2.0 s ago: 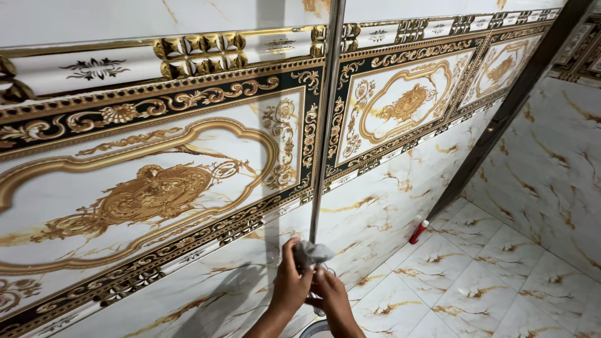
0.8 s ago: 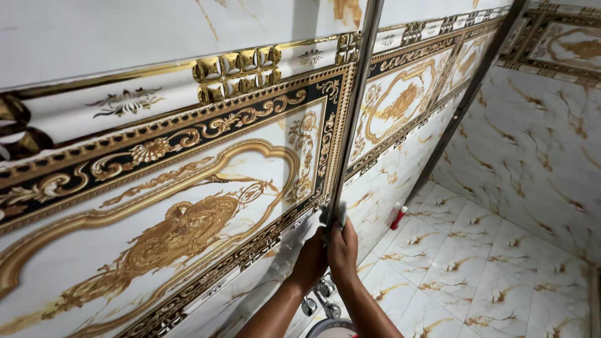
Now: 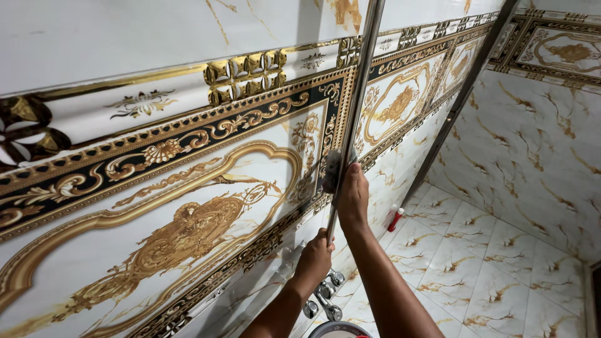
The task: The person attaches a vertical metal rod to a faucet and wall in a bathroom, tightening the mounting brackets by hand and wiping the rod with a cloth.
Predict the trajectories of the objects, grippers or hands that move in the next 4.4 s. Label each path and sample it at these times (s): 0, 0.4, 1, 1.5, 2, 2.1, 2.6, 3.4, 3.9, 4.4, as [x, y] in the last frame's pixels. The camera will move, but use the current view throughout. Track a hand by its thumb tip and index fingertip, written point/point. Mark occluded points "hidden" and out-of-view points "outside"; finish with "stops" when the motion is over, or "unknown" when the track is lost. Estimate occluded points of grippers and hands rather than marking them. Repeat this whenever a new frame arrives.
gray cleaning cloth: [333, 172] [335, 181] [339, 137] [337, 165] [332, 171] [332, 171] [332, 187] [332, 178] [370, 17] [343, 151]
left hand: [331, 245]/[330, 240] [331, 246]/[329, 237] [352, 225]/[339, 223] [354, 219]/[345, 222] [347, 218]/[342, 216] [345, 217]/[340, 220] [348, 216]/[346, 208] [349, 223]/[343, 222] [347, 216]/[335, 221] [350, 215]/[345, 213]
right hand: [356, 169]/[332, 172] [317, 190]/[329, 184] [316, 150]/[329, 147] [320, 173]/[329, 173] [316, 178]/[322, 185] [317, 185]/[324, 189] [318, 193]/[333, 181] [317, 180]/[328, 184] [356, 48]/[387, 6] [329, 162]/[353, 136]

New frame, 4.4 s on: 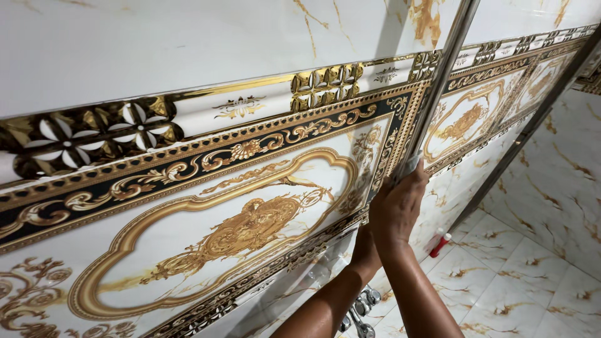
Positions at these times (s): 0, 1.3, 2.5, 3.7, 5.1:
gray cleaning cloth: [406, 169] [409, 153] [392, 209] [392, 226] [390, 227]
left hand: [399, 234]/[393, 231] [401, 237]/[392, 237] [397, 245]/[388, 232] [392, 236]/[383, 227] [395, 230]/[382, 217]
right hand: [389, 178]/[419, 156] [376, 162]/[387, 161] [365, 226]/[374, 212] [397, 231]/[390, 226] [395, 227]/[395, 220]

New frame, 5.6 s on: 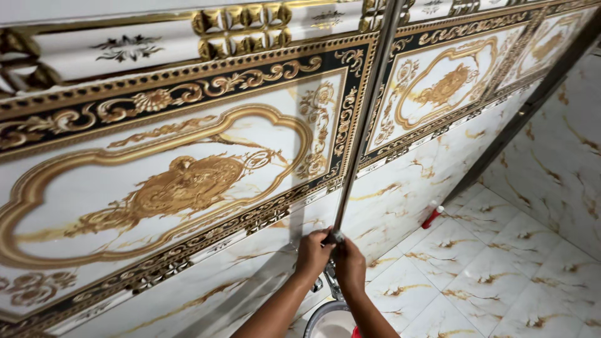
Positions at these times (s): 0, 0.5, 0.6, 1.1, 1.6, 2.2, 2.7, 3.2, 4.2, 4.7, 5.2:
gray cleaning cloth: [333, 238] [329, 254] [328, 254] [323, 252] [326, 265] [327, 254] [325, 260] [327, 262] [328, 252] stops
left hand: [334, 243]/[332, 229] [327, 257]/[324, 247] [326, 256]/[324, 248] [317, 257]/[324, 250] [321, 272]/[327, 259] [322, 257]/[326, 250] [319, 263]/[325, 255] [323, 268]/[329, 259] [331, 255]/[327, 246] [327, 260]/[324, 247] [331, 252]/[329, 248]
right hand: [342, 246]/[340, 236] [327, 286]/[331, 261] [330, 289]/[324, 265] [330, 296]/[331, 297] [330, 286]/[327, 284] [343, 284]/[345, 284] [344, 279]/[341, 264] [343, 290]/[344, 288] [344, 293]/[344, 288] [353, 266]/[350, 253] [339, 267]/[345, 259]

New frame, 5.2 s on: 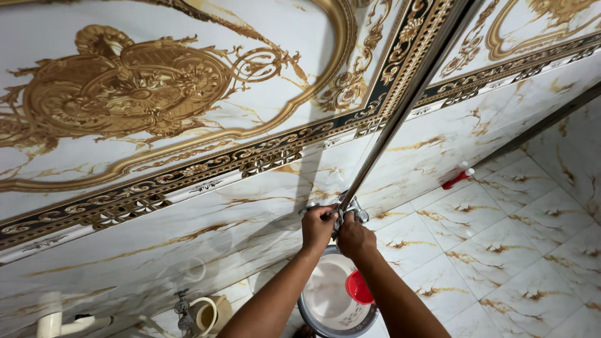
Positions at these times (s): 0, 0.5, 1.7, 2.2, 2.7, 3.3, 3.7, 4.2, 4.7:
gray cleaning cloth: [333, 217] [338, 212] [339, 211] [339, 217] [338, 214] [350, 216] [348, 204] [364, 196] [363, 200]
left hand: [337, 214]/[334, 209] [335, 207]/[334, 204] [335, 204]/[336, 202] [334, 211]/[337, 209] [336, 218]/[340, 216] [337, 221]/[349, 210] [339, 215]/[345, 193] [343, 217]/[347, 186] [345, 209]/[349, 194]
right hand: [342, 231]/[350, 223] [343, 229]/[354, 213] [345, 235]/[354, 218] [342, 234]/[351, 220] [342, 233]/[353, 218] [351, 216]/[353, 207] [360, 193]/[355, 186] [365, 188]/[369, 178] [359, 194]/[368, 184]

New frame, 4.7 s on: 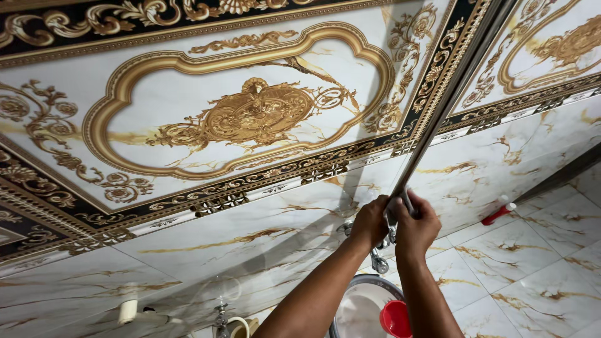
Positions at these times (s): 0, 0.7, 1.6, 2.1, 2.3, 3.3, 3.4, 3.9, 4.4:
gray cleaning cloth: [402, 204] [399, 183] [403, 179] [406, 172] [399, 176] [403, 172] [397, 179] [383, 181] [403, 148]
left hand: [386, 214]/[390, 201] [390, 213]/[387, 205] [395, 197]/[399, 193] [395, 198]/[395, 191] [395, 196]/[395, 194] [391, 202]/[393, 196] [390, 200]/[392, 192] [384, 186]/[386, 183] [401, 159]/[404, 147]
right hand: [399, 199]/[406, 192] [397, 187]/[398, 180] [400, 177]/[423, 171] [399, 168]/[427, 147] [394, 174]/[417, 159] [394, 160]/[411, 159] [389, 168]/[407, 162] [386, 168]/[404, 177] [432, 146]/[434, 131]

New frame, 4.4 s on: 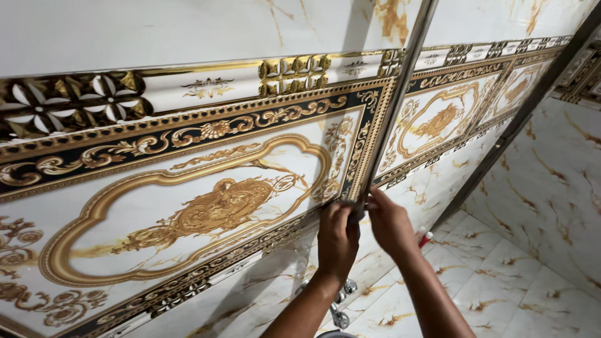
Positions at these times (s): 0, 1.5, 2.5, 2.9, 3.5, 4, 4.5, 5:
gray cleaning cloth: [350, 209] [381, 210] [381, 225] [393, 183] [396, 180] [397, 176] [400, 159] [393, 186]
left hand: [351, 219]/[351, 209] [390, 224]/[387, 211] [381, 230]/[382, 224] [390, 206]/[401, 183] [391, 199]/[410, 174] [390, 191]/[412, 167] [400, 175]/[421, 158] [390, 198]/[407, 180]
right hand: [370, 203]/[368, 190] [370, 225]/[354, 220] [357, 233]/[355, 231] [351, 232]/[356, 217] [348, 239]/[350, 222] [363, 224]/[353, 222] [354, 230]/[348, 224] [358, 236]/[354, 219]

